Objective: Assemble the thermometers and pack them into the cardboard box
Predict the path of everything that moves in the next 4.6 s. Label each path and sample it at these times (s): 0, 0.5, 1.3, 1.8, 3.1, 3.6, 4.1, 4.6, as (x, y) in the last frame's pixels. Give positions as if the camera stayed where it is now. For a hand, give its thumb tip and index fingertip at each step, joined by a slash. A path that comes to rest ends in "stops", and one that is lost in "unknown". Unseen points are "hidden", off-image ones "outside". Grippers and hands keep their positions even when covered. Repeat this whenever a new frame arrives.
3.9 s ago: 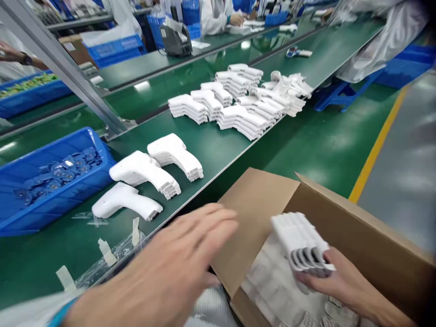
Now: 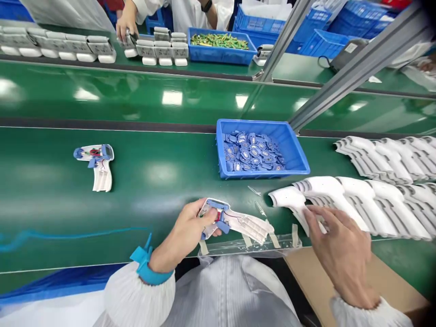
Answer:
thermometer body with electronics: (232, 221) (230, 221) (213, 214) (220, 216) (235, 224) (223, 229) (214, 235) (214, 229)
white cover shell: (292, 199) (292, 199) (292, 199) (290, 201) (224, 229) (214, 236) (213, 234) (212, 233)
left hand: (222, 208)/(221, 215) (229, 218)/(223, 214) (212, 221)/(198, 204) (223, 218)/(214, 209) (221, 237)/(220, 213) (233, 243)/(218, 236) (218, 241)/(217, 243) (224, 238)/(215, 237)
right hand: (307, 212)/(310, 209) (259, 208)/(258, 199) (275, 214)/(269, 202) (304, 218)/(307, 208) (246, 247)/(247, 253) (235, 237)/(228, 229) (211, 205)/(224, 235) (221, 194)/(220, 218)

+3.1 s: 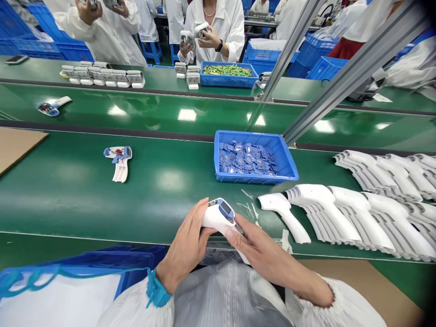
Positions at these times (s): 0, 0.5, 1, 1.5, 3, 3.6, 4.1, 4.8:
thermometer body with electronics: (223, 216) (210, 221) (201, 225) (201, 218) (221, 191) (219, 206) (210, 210) (198, 189)
white cover shell: (214, 220) (205, 224) (203, 222) (202, 219) (217, 192) (217, 209) (202, 214) (177, 200)
left hand: (210, 226)/(210, 203) (219, 230)/(208, 225) (207, 228)/(206, 231) (210, 223)/(204, 223) (223, 196)/(220, 192) (208, 184)/(202, 203) (186, 186)/(187, 205) (176, 174)/(165, 185)
right hand: (226, 229)/(229, 239) (217, 220)/(214, 215) (199, 190)/(208, 215) (208, 181)/(208, 205) (230, 191)/(220, 184) (228, 212)/(224, 205) (210, 216)/(210, 221) (228, 213)/(220, 212)

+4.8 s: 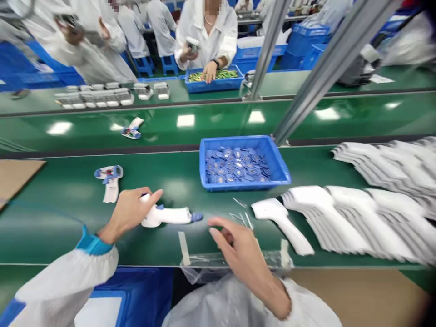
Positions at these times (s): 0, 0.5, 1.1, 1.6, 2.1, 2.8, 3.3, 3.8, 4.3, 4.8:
thermometer body with electronics: (168, 214) (208, 129) stops
thermometer body with electronics: (132, 129) (142, 126) (149, 144) (192, 234) (194, 228) (194, 222) (192, 230) (189, 235) (152, 244) (155, 244)
white cover shell: (280, 217) (280, 217) (280, 217) (280, 217) (276, 212) (274, 214) (238, 223) (196, 230) (190, 230) (183, 230)
left hand: (163, 191)/(153, 203) (146, 110)/(146, 121) (157, 149)/(154, 147) (208, 227)/(202, 226) (197, 217)/(199, 217) (192, 215)/(195, 211) (201, 214)/(210, 214) (206, 241)/(206, 223) (183, 239)/(186, 241) (190, 238)/(186, 234)

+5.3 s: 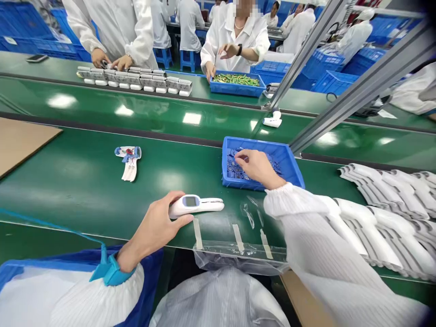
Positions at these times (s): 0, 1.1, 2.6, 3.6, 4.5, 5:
thermometer body with electronics: (194, 204) (211, 204) (200, 217) (206, 212) (220, 232) (208, 233)
white cover shell: (191, 209) (220, 206) (210, 219) (212, 219) (219, 238) (209, 233)
small blue cap: (240, 159) (230, 189) hidden (196, 195) (202, 226) hidden
left hand: (191, 213)/(187, 200) (223, 203)/(218, 204) (197, 177)/(193, 200) (194, 175)/(201, 194) (223, 234)/(218, 233) (200, 205)/(188, 218)
right hand: (235, 159)/(233, 160) (235, 190)/(227, 183) (203, 224)/(209, 227) (217, 222)/(218, 231) (221, 240)/(220, 233) (226, 224)/(224, 211)

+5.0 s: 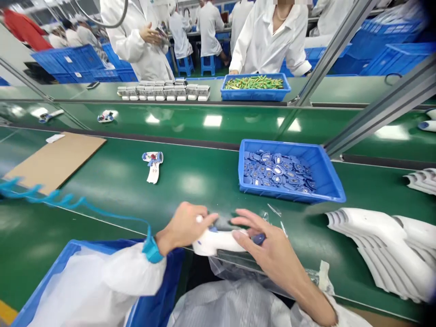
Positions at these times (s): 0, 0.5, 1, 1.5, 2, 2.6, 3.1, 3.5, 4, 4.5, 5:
thermometer body with electronics: (221, 240) (273, 141) stops
thermometer body with electronics: (153, 163) (152, 165) (233, 203) (261, 235) (245, 219) (229, 209) (239, 209) (242, 211) (248, 221) (245, 218) (251, 226)
white cover shell: hidden hidden (386, 231) (386, 231) (386, 231) (386, 231) (386, 231) (386, 231) (388, 230) (278, 239) (247, 233)
left hand: (213, 211)/(202, 222) (160, 151)/(146, 152) (238, 243)/(236, 237) (264, 240)/(256, 235) (242, 221)/(242, 213) (230, 205)/(225, 203) (241, 206)/(234, 202) (247, 223)/(238, 204) (248, 221)/(247, 213) (258, 219)/(260, 215) (262, 246)/(256, 226)
right hand: (240, 233)/(239, 218) (269, 235)/(267, 223) (232, 211)/(227, 218) (282, 242)/(271, 233) (283, 224)/(279, 231) (283, 222)/(285, 225) (278, 224)/(281, 219) (320, 233)/(326, 221) (382, 241)/(409, 242) (289, 245)/(293, 234) (252, 216)/(254, 223)

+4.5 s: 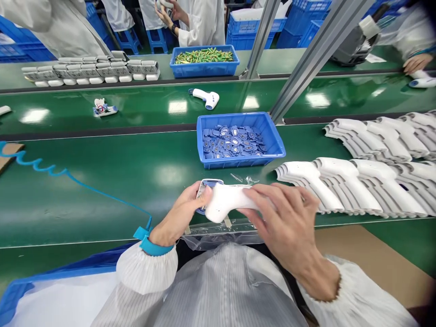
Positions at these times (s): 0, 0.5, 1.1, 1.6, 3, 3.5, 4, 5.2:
thermometer body with electronics: (208, 192) (214, 197) (211, 200) (214, 207) (209, 205) (169, 181) (200, 187) (208, 181)
white cover shell: (230, 200) (205, 204) (199, 207) hidden (197, 213) (171, 183) (192, 186) (208, 180)
small blue cap: hidden hidden hidden hidden hidden (217, 126) (201, 151) (225, 167)
left hand: (215, 189)/(221, 185) (224, 211)/(218, 196) (220, 212)/(213, 210) (217, 220)/(221, 219) (208, 214)/(203, 203) (171, 190)/(168, 183) (196, 163)/(202, 177) (215, 183)/(213, 175)
right hand: (243, 203)/(245, 192) (210, 187)/(214, 193) (205, 170)/(215, 195) (201, 178)/(212, 207) (227, 150)/(229, 168) (220, 130)/(214, 133) (211, 151)/(204, 147) (223, 174)/(216, 162)

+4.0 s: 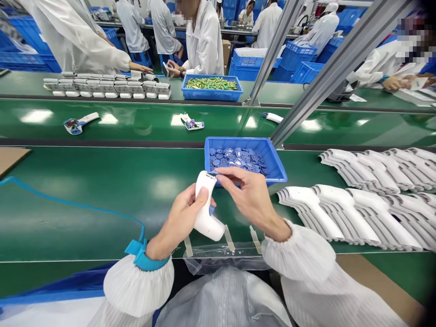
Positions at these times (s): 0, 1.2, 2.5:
thermometer body with electronics: (207, 207) (216, 202) (364, 108)
white cover shell: (206, 209) (217, 204) hidden
small blue cap: (213, 174) (235, 191) hidden
left hand: (208, 186)/(211, 197) (225, 205)/(221, 197) unknown
right hand: (222, 174)/(216, 170) (233, 198)/(227, 186) (276, 206)/(258, 206)

